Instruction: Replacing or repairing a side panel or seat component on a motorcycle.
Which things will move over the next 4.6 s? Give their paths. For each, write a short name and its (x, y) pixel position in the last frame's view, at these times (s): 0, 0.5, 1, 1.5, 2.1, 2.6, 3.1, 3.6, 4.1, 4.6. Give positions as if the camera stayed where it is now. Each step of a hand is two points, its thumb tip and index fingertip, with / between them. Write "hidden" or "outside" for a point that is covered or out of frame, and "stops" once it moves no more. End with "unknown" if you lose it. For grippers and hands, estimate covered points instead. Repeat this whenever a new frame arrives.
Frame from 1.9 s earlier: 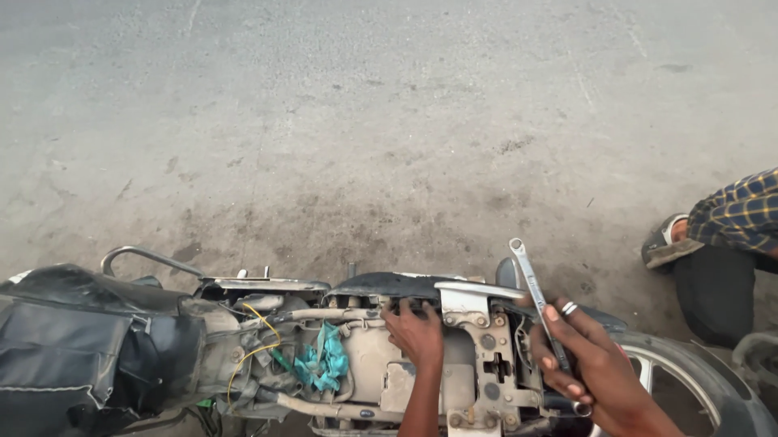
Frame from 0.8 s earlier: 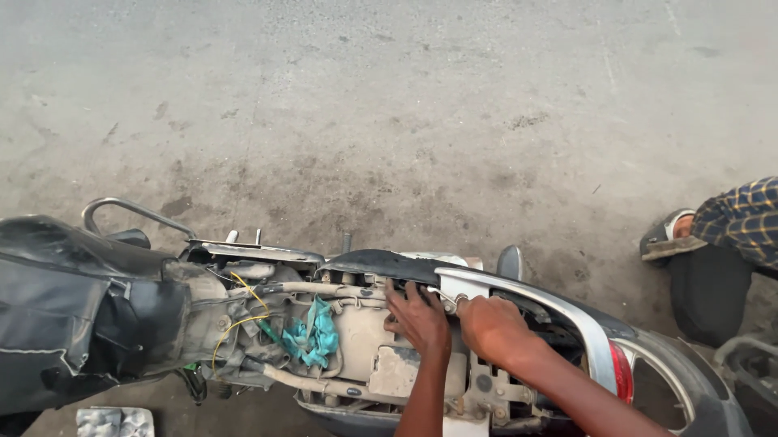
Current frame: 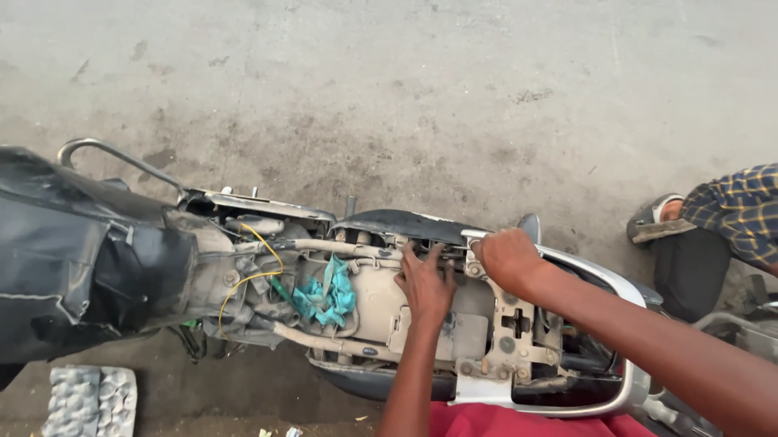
left hand: (447, 262)/(440, 243) (446, 262)/(436, 245) (443, 265)/(423, 242) (433, 246)/(425, 245) (441, 254)/(431, 251) (440, 254)/(431, 250) (434, 256)/(415, 248) stops
right hand: (491, 253)/(488, 251) (468, 249)/(463, 233) (415, 243)/(411, 233) (454, 250)/(442, 235) (488, 275)/(479, 270) (479, 250)/(471, 244) (393, 240)/(384, 224) (393, 272)/(366, 232) (484, 282)/(486, 273) (488, 278)/(493, 273)

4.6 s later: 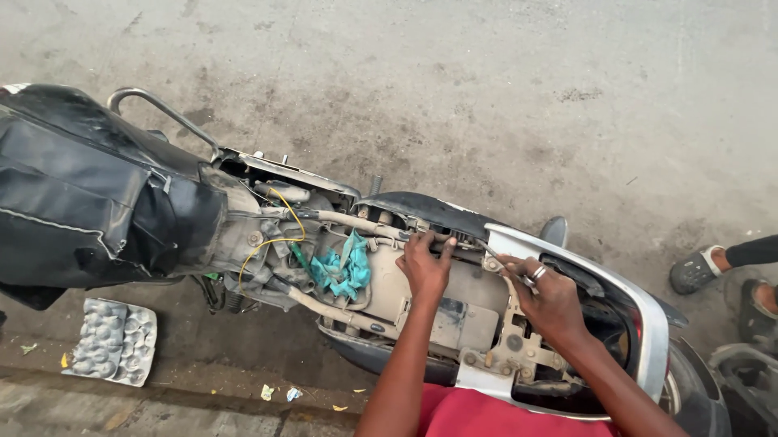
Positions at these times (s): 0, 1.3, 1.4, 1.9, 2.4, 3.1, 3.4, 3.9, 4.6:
left hand: (455, 242)/(435, 234) (459, 243)/(418, 220) (461, 244)/(419, 223) (450, 246)/(430, 235) (466, 248)/(438, 239) (461, 249)/(459, 237) (459, 249)/(460, 238) (441, 245)/(429, 231) (441, 250)/(423, 237)
right hand: (507, 273)/(513, 268) (404, 241)/(393, 204) (405, 239)/(394, 202) (422, 254)/(409, 229) (520, 268)/(524, 263) (520, 260)/(528, 249) (525, 252)/(531, 242) (440, 229)/(436, 216) (405, 252)/(396, 205)

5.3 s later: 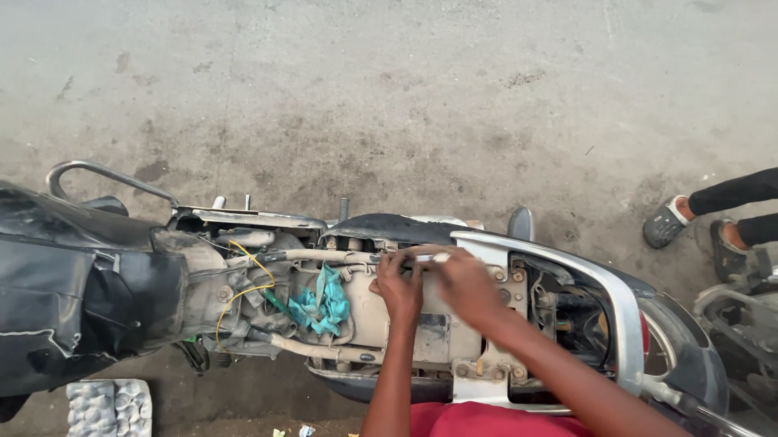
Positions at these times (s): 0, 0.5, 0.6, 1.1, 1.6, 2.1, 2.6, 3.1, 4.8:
left hand: (421, 263)/(411, 253) (425, 269)/(429, 250) (425, 270)/(428, 248) (425, 269)/(428, 247) (429, 263)/(401, 246) (428, 255)/(407, 246) (427, 259)/(411, 244) (433, 266)/(421, 245) unknown
right hand: (434, 267)/(426, 264) (480, 265)/(474, 255) (483, 258)/(477, 249) (475, 239)/(472, 236) (423, 243)/(413, 226) (381, 269)/(361, 234) (454, 261)/(436, 251) (471, 262)/(460, 250) (384, 262)/(365, 223)

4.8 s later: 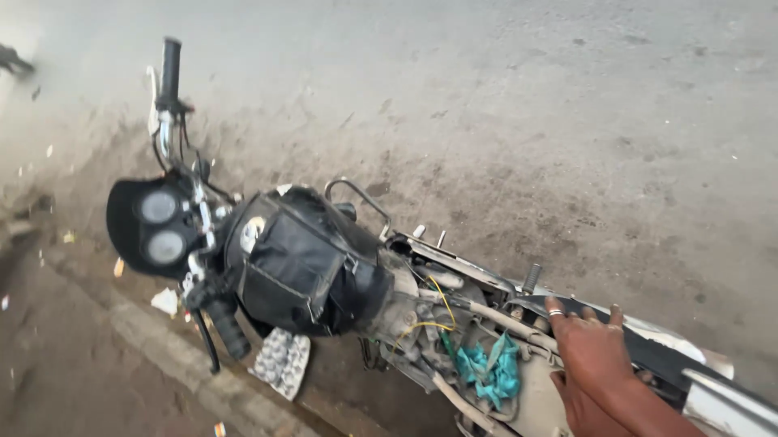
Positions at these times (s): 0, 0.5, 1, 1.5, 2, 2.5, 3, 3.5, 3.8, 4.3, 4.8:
silver ring spanner: hidden hidden hidden hidden (639, 422) (653, 410) (652, 397) (647, 393) (647, 388) (669, 383) (630, 371)
right hand: (564, 345)/(555, 297) (547, 325)/(559, 295) (533, 349)/(536, 343) (572, 433)/(542, 391) outside (701, 429)/(688, 416) (698, 415)/(680, 395) (675, 402)/(676, 389) (672, 397)/(675, 388) (686, 332)/(627, 323) (657, 305)/(668, 368)

